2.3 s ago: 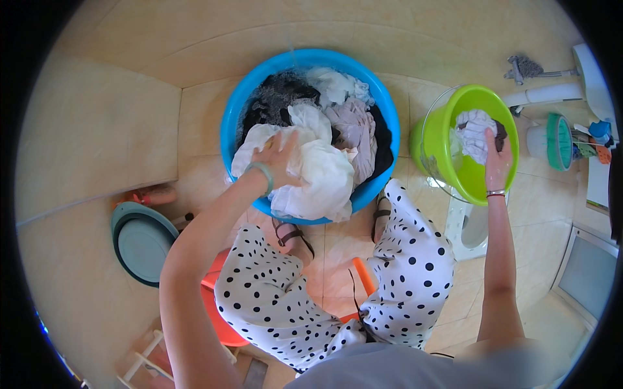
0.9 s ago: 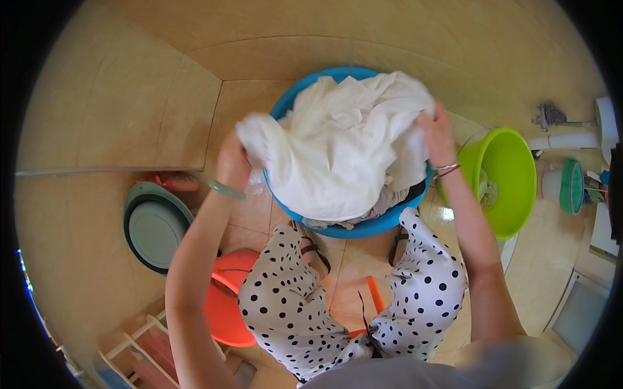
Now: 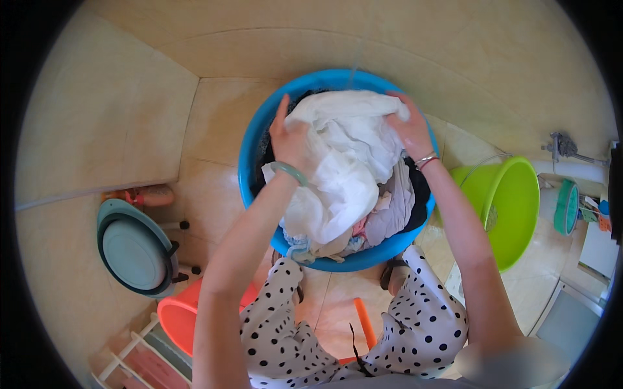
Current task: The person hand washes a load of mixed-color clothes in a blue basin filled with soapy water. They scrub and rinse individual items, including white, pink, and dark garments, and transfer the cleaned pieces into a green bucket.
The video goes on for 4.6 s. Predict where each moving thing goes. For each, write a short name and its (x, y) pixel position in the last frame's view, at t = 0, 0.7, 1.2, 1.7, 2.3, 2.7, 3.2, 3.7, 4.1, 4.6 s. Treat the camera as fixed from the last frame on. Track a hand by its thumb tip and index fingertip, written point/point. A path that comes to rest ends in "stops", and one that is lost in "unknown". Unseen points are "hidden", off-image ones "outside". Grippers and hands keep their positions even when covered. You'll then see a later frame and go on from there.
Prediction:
large white garment: (339, 160) (347, 184) (350, 178) (345, 168) (352, 172) (351, 185) (355, 176) (335, 181) (332, 164) (351, 165)
left hand: (308, 124)/(285, 98) (335, 150)/(339, 136) (332, 118)/(329, 115) (335, 134)/(340, 120) (333, 139)/(346, 132) (328, 143)/(344, 138) (331, 138)/(349, 136) (341, 144)/(340, 133) (340, 172)/(337, 149) (342, 138)/(341, 132)
right hand: (379, 118)/(385, 98) (343, 133)/(349, 120) (353, 128)/(354, 116) (326, 192)/(326, 179) (344, 135)/(350, 133) (330, 155)/(336, 156) (345, 128)/(348, 127) (361, 209)/(354, 181) (349, 172)/(344, 160) (358, 148)/(355, 140)

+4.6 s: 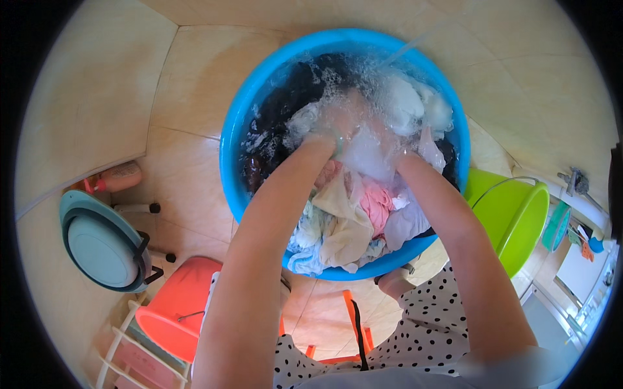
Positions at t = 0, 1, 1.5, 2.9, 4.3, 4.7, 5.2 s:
large white garment: (358, 148) (395, 161) (334, 125) (400, 175) (361, 157) (361, 144) (366, 176)
left hand: (354, 115)/(351, 106) (352, 185)/(382, 137) (341, 150)/(335, 130) (449, 93)/(428, 113) (359, 124)/(352, 123) (356, 115)/(346, 107) (392, 138)/(376, 111)
right hand: (368, 128)/(365, 117) (428, 211)/(439, 156) (344, 186)/(345, 148) (428, 183)/(422, 167) (372, 130)/(373, 126) (373, 115)/(377, 106) (378, 165)/(383, 123)

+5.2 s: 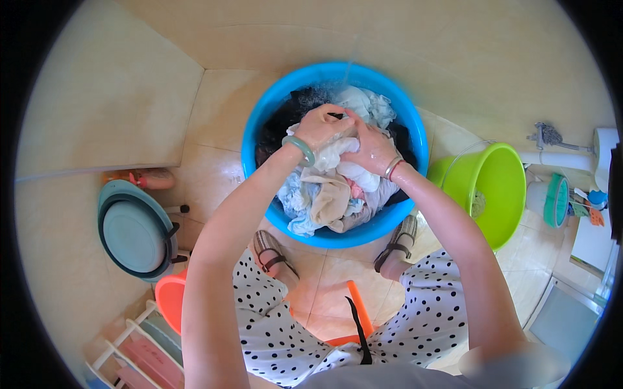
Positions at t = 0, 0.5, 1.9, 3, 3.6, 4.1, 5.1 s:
large white garment: (341, 156) (341, 157) (392, 51) (403, 26) (338, 116) (367, 134) (361, 159)
left hand: (351, 125)/(343, 114) (312, 174)/(311, 159) outside unknown
right hand: (347, 146)/(347, 119) (370, 182)/(365, 165) (537, 25)/(520, 3) (343, 144)/(403, 66) (412, 109)/(412, 97) (414, 131)/(410, 110) (370, 114)/(351, 110)

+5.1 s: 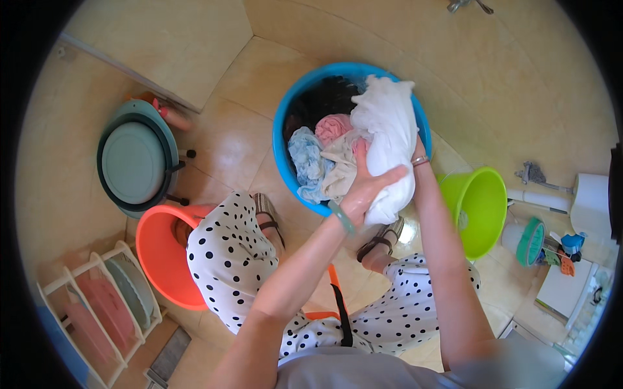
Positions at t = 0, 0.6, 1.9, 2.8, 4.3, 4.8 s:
large white garment: (387, 141) (370, 151) (412, 107) (381, 131) (376, 161) (381, 164)
left hand: (399, 166)/(369, 142) (372, 151)/(385, 157) (401, 179)/(390, 162) (397, 131)/(386, 112) (387, 144)/(377, 125) (408, 151)/(393, 125)
right hand: (401, 111)/(385, 106) (401, 131)/(390, 133) (396, 112)/(388, 111) (361, 158)/(378, 135) (384, 115)/(392, 109) (402, 121)/(402, 93)

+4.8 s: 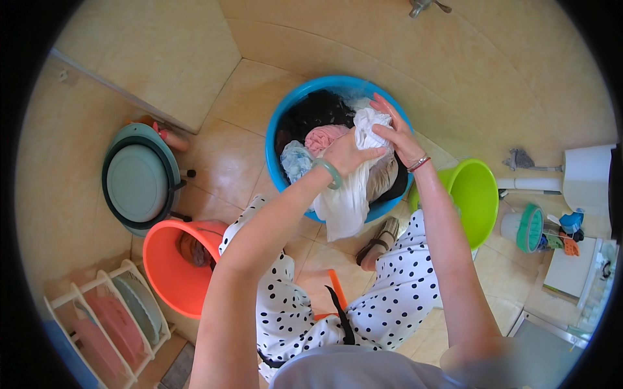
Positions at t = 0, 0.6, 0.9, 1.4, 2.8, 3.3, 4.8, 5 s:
large white garment: (357, 165) (353, 174) (369, 167) (489, 188) (460, 203) hidden hidden hidden
small cream cloth: (330, 162) (330, 162) (330, 162) (330, 162) (330, 162) (330, 162) (330, 162) (337, 144)
left hand: (383, 151)/(368, 130) (375, 166)/(356, 145) (385, 153)/(368, 134) (480, 160)/(455, 127) (364, 7)/(373, 16) (350, 39)/(353, 44) (321, 169)/(323, 158) (342, 125)/(340, 128)
right hand: (374, 124)/(372, 100) (364, 121)/(364, 129) (380, 111)/(381, 104) (500, 187)/(496, 187) (438, 5)/(431, 4) (432, 30)/(422, 26) (374, 155)/(377, 150) (347, 175)/(352, 163)

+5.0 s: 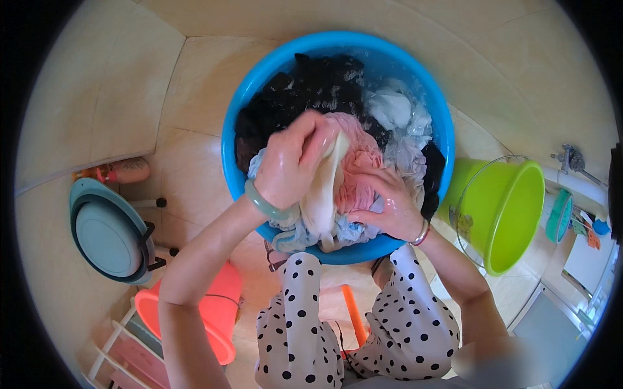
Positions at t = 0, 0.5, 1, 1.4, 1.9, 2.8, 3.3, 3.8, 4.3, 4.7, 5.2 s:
small cream cloth: (324, 185) (352, 82) (341, 97) (335, 110) (338, 100) (332, 100) (330, 130) (376, 138) (365, 144) (369, 152) (441, 153)
pink garment: (352, 160) (352, 160) (352, 160) (352, 160) (352, 160) (352, 160) (352, 160) (352, 160) (352, 160) (352, 160) (338, 159)
left hand: (333, 133)/(331, 136) (329, 82)/(315, 69) (327, 88)/(326, 84) (315, 88)/(324, 105) (319, 90)/(323, 84) (314, 96)/(307, 83) (315, 111)/(327, 107) (383, 133)/(370, 120) (384, 174)/(386, 156) (379, 179)/(377, 167) (362, 191)/(368, 148)
right hand: (350, 209)/(358, 186) (379, 73)/(377, 69) (347, 99)/(348, 94) (299, 137)/(305, 134) (353, 109)/(355, 105) (361, 89)/(363, 91) (343, 155)/(336, 142) (378, 117)/(370, 105) (357, 140)/(353, 132) (358, 129)/(353, 134) (456, 135)/(452, 130)

